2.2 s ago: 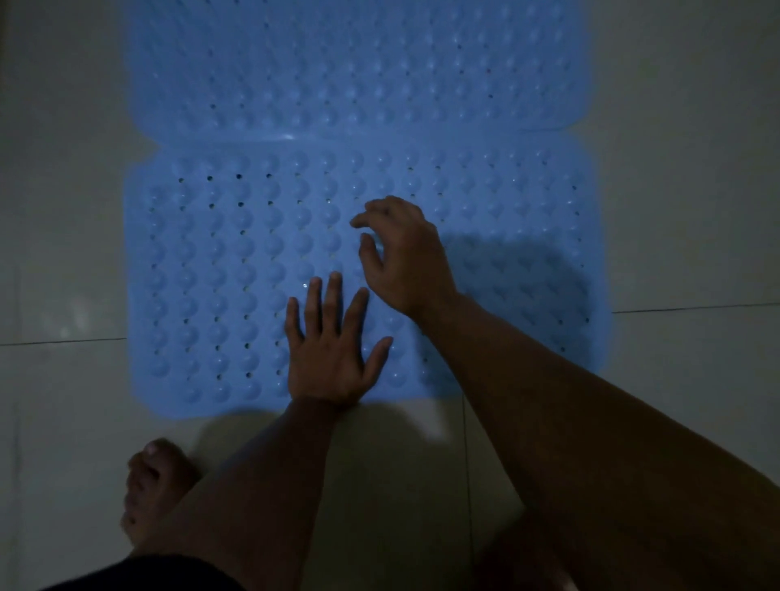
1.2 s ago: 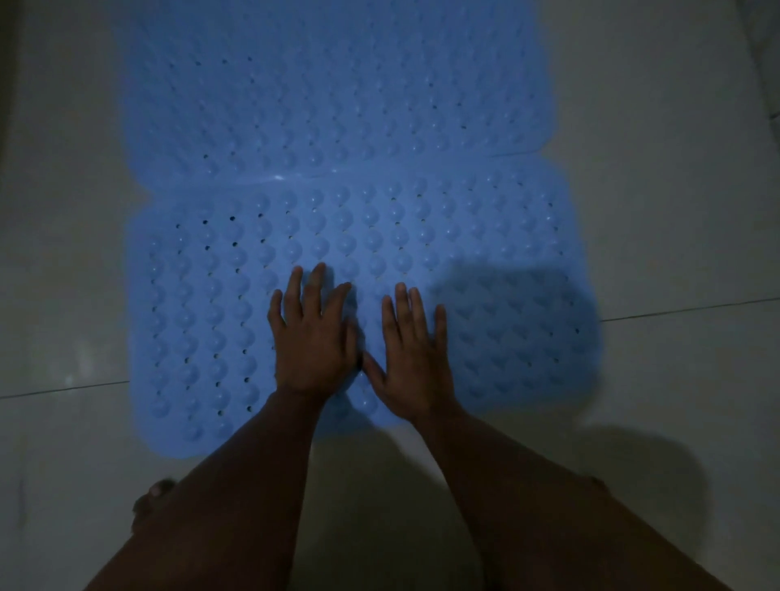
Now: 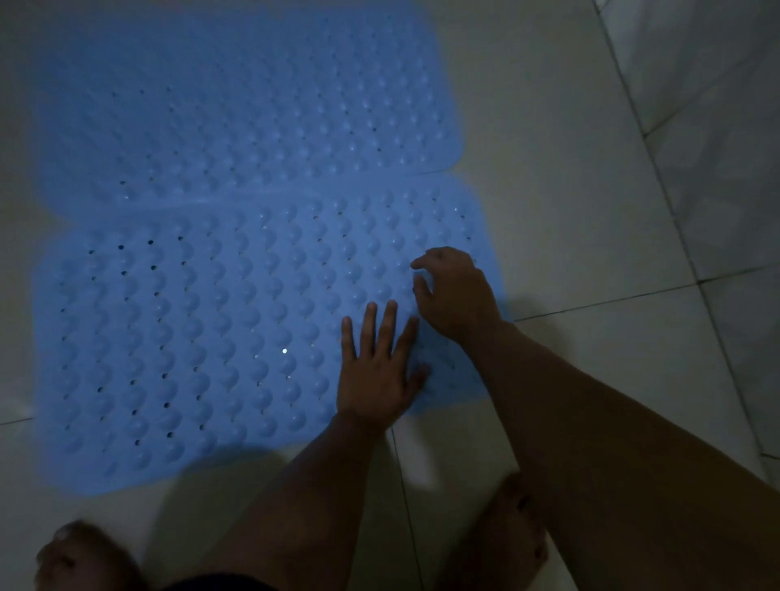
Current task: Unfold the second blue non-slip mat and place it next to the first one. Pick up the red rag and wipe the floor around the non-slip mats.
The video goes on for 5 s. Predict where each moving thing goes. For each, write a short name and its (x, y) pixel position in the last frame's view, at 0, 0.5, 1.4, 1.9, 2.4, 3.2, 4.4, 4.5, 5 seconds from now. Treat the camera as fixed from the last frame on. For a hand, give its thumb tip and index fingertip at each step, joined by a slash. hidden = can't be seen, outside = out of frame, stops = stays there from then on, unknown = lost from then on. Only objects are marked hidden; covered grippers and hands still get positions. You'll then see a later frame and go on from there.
left hand: (423, 362)/(406, 317) (435, 372)/(409, 317) (420, 320)/(414, 288) (396, 334)/(387, 300) (313, 244)/(307, 207) unknown
right hand: (420, 278)/(419, 269) (429, 302)/(430, 282) (435, 342)/(459, 299) (427, 339)/(454, 300) (343, 247)/(354, 225) unknown

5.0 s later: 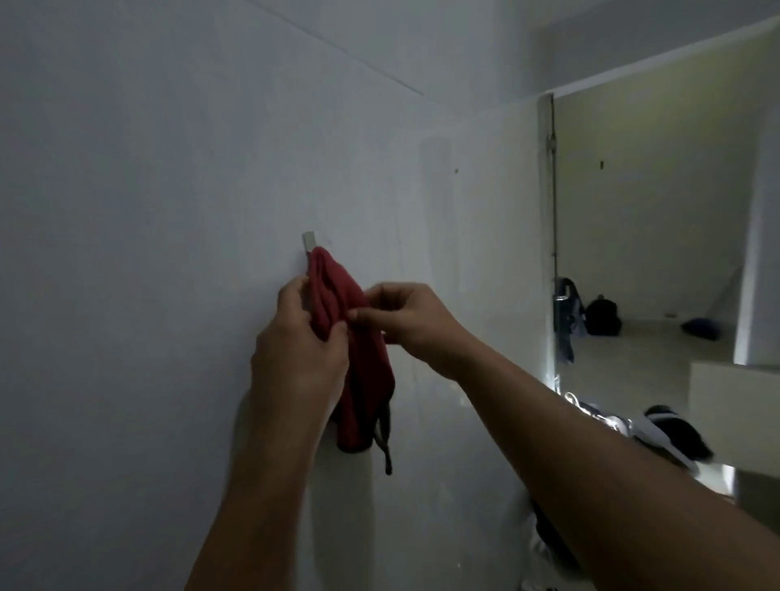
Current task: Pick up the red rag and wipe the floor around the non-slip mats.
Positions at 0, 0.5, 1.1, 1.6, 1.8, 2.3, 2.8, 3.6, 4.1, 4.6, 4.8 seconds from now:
red rag with black trim: (357, 347) (721, 436) hidden hidden hidden outside outside outside hidden hidden hidden
left hand: (344, 315)/(310, 274) (702, 359)/(661, 370) unknown
right hand: (356, 315)/(354, 314) (699, 348)/(700, 334) unknown

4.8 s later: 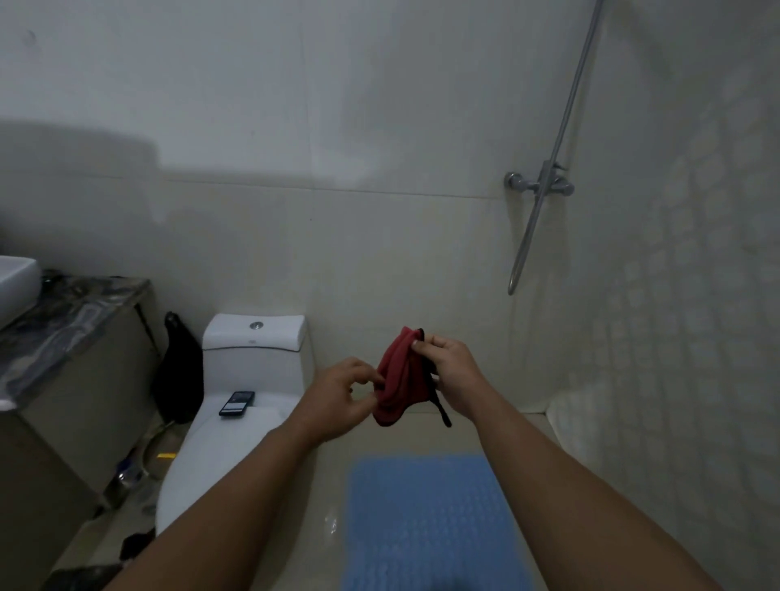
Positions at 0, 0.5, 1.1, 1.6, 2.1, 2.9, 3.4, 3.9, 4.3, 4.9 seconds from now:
red rag with black trim: (402, 377) (424, 419) (387, 579) (354, 526) outside outside (324, 519) (329, 478) (337, 461) (376, 452)
left hand: (381, 396)/(385, 388) (396, 405)/(385, 400) (354, 570)/(342, 562) outside outside outside (361, 579)/(353, 573) (362, 534)/(348, 521) stops
right hand: (411, 345)/(407, 350) (444, 392)/(440, 396) (393, 584)/(385, 584) (349, 517)/(353, 528) outside outside (321, 536)/(316, 519) (325, 492)/(320, 478) (334, 469)/(331, 458) (370, 457)/(366, 448)

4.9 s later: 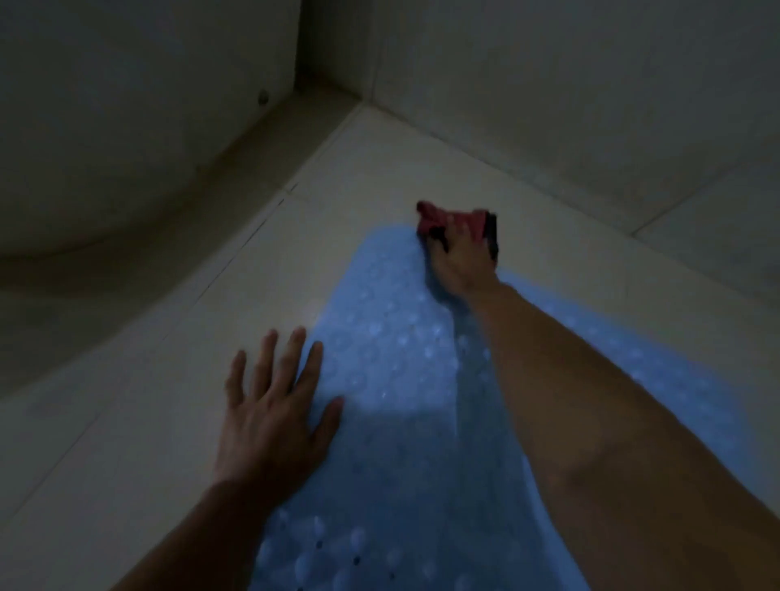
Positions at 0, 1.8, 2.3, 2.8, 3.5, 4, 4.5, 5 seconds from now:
red rag with black trim: (458, 229) outside outside outside outside outside outside outside
left hand: (337, 398)/(314, 347) (505, 430)/(484, 372) (512, 431)/(487, 368) (529, 490)/(481, 430) outside outside outside outside
right hand: (441, 231)/(435, 209) (779, 465)/outside outside outside outside outside outside outside

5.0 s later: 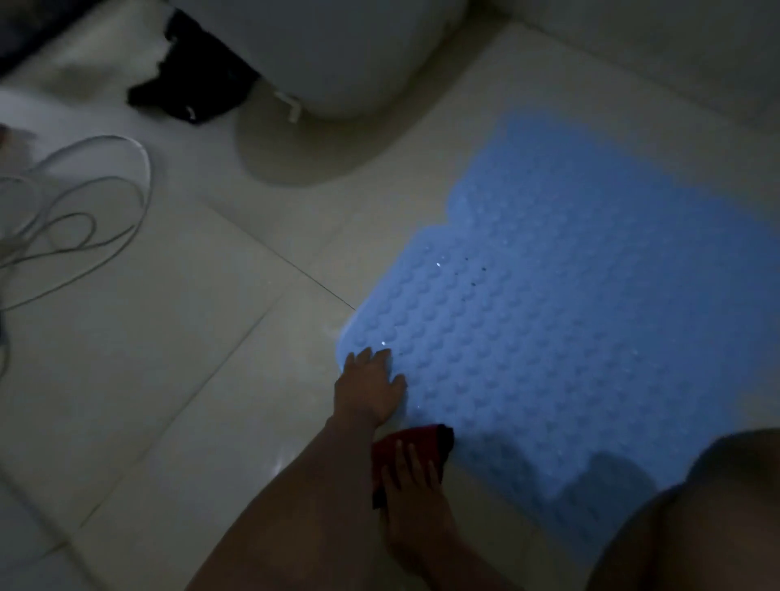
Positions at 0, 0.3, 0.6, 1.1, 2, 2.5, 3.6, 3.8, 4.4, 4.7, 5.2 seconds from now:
red rag with black trim: (409, 458) (353, 421) (315, 373) (357, 276) (388, 239) (372, 245) (418, 180) (435, 150) (357, 248) (305, 320) (437, 229)
left hand: (403, 375)/(385, 352) (297, 385)/(283, 369) (258, 401)/(249, 392) (279, 386)/(266, 375) (358, 370)/(336, 347) (377, 336)/(343, 306) (392, 306)/(358, 276) (392, 307)/(360, 279) (311, 308)/(300, 290) (291, 332)/(289, 329) (417, 207)/(416, 217)
right hand: (387, 527)/(393, 498) (343, 486)/(348, 468) (314, 416)/(300, 384) (340, 307)/(348, 296) (379, 265)/(375, 250) (365, 269)/(362, 245) (408, 199)/(410, 181) (420, 164)/(436, 152) (346, 275)/(343, 251) (301, 340)/(297, 327) (448, 202)/(431, 215)

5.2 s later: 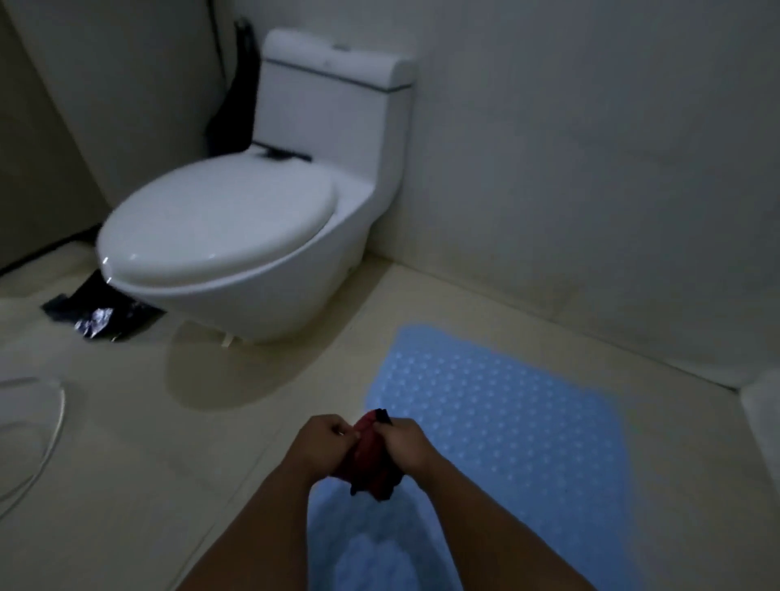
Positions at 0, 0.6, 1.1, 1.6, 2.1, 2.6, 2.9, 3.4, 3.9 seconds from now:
red rag with black trim: (370, 456) outside hidden hidden hidden hidden hidden hidden hidden
left hand: (353, 439)/(354, 448) outside unknown
right hand: (377, 430)/(365, 443) outside unknown

